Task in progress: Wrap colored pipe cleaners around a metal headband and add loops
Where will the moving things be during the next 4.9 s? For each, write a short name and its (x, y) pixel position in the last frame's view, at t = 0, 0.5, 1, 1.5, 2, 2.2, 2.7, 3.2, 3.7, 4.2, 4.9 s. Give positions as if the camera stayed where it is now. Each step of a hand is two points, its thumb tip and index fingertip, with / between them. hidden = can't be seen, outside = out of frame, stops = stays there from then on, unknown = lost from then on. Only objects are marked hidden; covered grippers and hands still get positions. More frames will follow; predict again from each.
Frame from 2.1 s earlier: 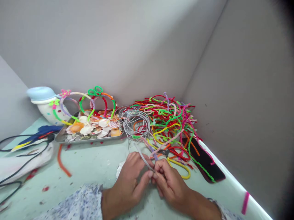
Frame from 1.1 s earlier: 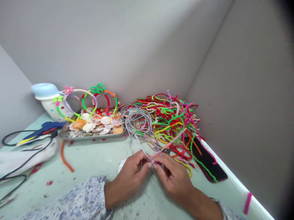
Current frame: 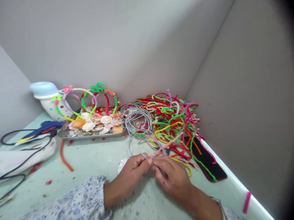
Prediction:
metal headband wrapped in green, pink and purple: (162, 150) (161, 150) (163, 151) (163, 151) (165, 151) (165, 150) (165, 148) (163, 148) (163, 148) (163, 140) (157, 129)
light pink pipe cleaner: (167, 145) (167, 145) (167, 146) (164, 146) (165, 147) (165, 146) (165, 147) (153, 169) (154, 172) (150, 169) (158, 176)
left hand: (153, 159)/(149, 171) (153, 159)/(149, 171) (154, 161)/(149, 172) (152, 162)/(148, 171) (150, 164)/(148, 172) (152, 163)/(150, 173) (148, 160)/(154, 155) (152, 165)/(153, 165) (150, 164)/(151, 165) (147, 158)/(148, 163) (141, 149)/(140, 151)
right hand: (157, 166)/(152, 165) (157, 166)/(152, 165) (156, 166)/(153, 167) (156, 167)/(151, 166) (155, 167)/(154, 169) (157, 165)/(155, 166) (160, 161)/(157, 160) (159, 167)/(155, 165) (159, 167)/(153, 165) (155, 172)/(156, 169) (172, 186)/(163, 177)

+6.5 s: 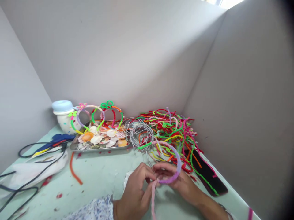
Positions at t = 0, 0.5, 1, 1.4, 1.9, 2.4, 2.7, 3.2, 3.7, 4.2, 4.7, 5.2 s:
metal headband wrapped in green, pink and purple: (177, 155) (199, 168) (192, 165) (183, 159) (168, 148) (166, 149) (165, 149) (165, 148) (165, 148) (165, 152) stops
light pink pipe cleaner: (153, 203) hidden hidden hidden (150, 195) (150, 194) (151, 195) (159, 200) (144, 195) (158, 195) stops
left hand: (156, 182)/(156, 184) (167, 213)/(164, 217) (163, 207)/(165, 210) (160, 193)/(159, 197) (151, 174)/(152, 176) (152, 172)/(153, 176) (152, 171)/(153, 176) (151, 169)/(152, 176) stops
right hand: (164, 176)/(155, 167) (155, 139)/(150, 141) (146, 123)/(142, 126) (144, 141)/(138, 139) (159, 171)/(156, 168) (158, 169)/(155, 171) (158, 169)/(155, 172) (155, 170)/(154, 173) (154, 172)/(152, 174) (154, 174)/(151, 174) stops

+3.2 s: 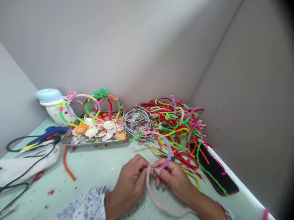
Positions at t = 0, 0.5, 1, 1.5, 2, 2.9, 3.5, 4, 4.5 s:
metal headband wrapped in green, pink and purple: (167, 143) (167, 143) (168, 147) (168, 149) (167, 150) (166, 140) (166, 140) (167, 141) (167, 142)
light pink pipe cleaner: (158, 204) (142, 196) (158, 196) (159, 199) (160, 198) (181, 187) (194, 164) (180, 153) (170, 140)
left hand: (150, 167)/(151, 174) (149, 167)/(149, 173) (149, 167)/(149, 175) (148, 166)/(149, 173) (149, 167)/(149, 173) (152, 169)/(157, 169) (151, 168)/(156, 168) (151, 167)/(154, 170) (150, 167)/(153, 169)
right hand: (155, 168)/(154, 170) (153, 170)/(151, 171) (153, 172)/(150, 171) (153, 171)/(148, 170) (154, 173)/(148, 171) (157, 162)/(157, 171) (157, 163)/(157, 171) stops

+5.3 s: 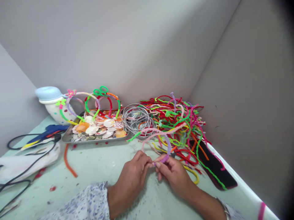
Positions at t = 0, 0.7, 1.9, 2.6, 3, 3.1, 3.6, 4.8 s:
metal headband wrapped in green, pink and purple: (166, 138) (167, 139) (167, 141) (170, 133) (171, 134) (172, 135) (172, 141) (172, 149)
light pink pipe cleaner: (160, 134) (158, 134) (155, 136) (150, 135) (153, 139) (154, 141) (152, 144) (150, 145)
left hand: (151, 163)/(153, 167) (151, 163)/(153, 167) (150, 165)/(153, 168) (150, 160)/(150, 161) (153, 161)/(152, 166) (153, 160)/(152, 166) (153, 162)/(154, 169) (152, 160)/(152, 172)
right hand: (157, 162)/(156, 166) (157, 160)/(155, 164) (157, 163)/(155, 164) (162, 156)/(158, 156) (159, 159)/(156, 158) (159, 159)/(156, 158) (157, 161)/(154, 162) (157, 161)/(153, 160)

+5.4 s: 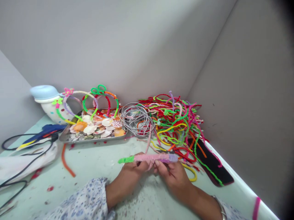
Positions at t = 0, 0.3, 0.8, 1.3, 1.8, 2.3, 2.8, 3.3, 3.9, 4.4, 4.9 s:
metal headband wrapped in green, pink and purple: (168, 158) (175, 166) (179, 129) (168, 131) (166, 132) (168, 133) (168, 136) (167, 134) (167, 135) (169, 139) (169, 144)
light pink pipe cleaner: (149, 144) (147, 144) (151, 162) (150, 171) (150, 174) (150, 174) (153, 173) (153, 173) (152, 173) (154, 172) (155, 170)
left hand: (152, 164)/(151, 169) (156, 164)/(155, 167) (149, 158)/(153, 158) (154, 162)/(152, 160) (155, 163)/(151, 163) (156, 161)/(151, 164) (156, 163)/(151, 166) (156, 161)/(151, 164) (155, 161)/(151, 165) (154, 161)/(153, 169) (153, 161)/(152, 169)
right hand: (157, 162)/(154, 169) (160, 155)/(155, 155) (162, 150)/(158, 157) (159, 155)/(155, 162) (158, 158)/(155, 163) (157, 159)/(153, 162) (156, 159)/(152, 164) (155, 158)/(152, 164) (155, 158)/(151, 162) (154, 159)/(150, 163) (153, 160)/(150, 164)

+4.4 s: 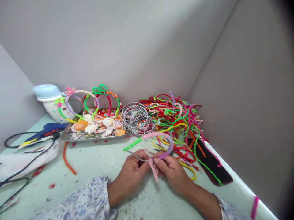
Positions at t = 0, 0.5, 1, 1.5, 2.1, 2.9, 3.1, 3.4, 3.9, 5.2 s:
metal headband wrapped in green, pink and purple: (169, 138) (169, 143) (169, 144) (169, 143) (169, 148) (167, 143) (166, 141) (165, 138) (167, 141) (168, 149)
light pink pipe cleaner: (154, 170) (155, 168) (155, 166) (155, 165) (155, 162) (156, 160) (156, 159) (155, 156) (154, 157) (154, 160)
left hand: (154, 159)/(153, 168) (153, 160)/(152, 168) (152, 161)/(149, 166) (153, 158)/(151, 166) (151, 159)/(149, 168) (150, 157)/(145, 165) (151, 155)/(146, 164) (151, 154)/(148, 161) (150, 155)/(147, 163) (148, 157)/(146, 165)

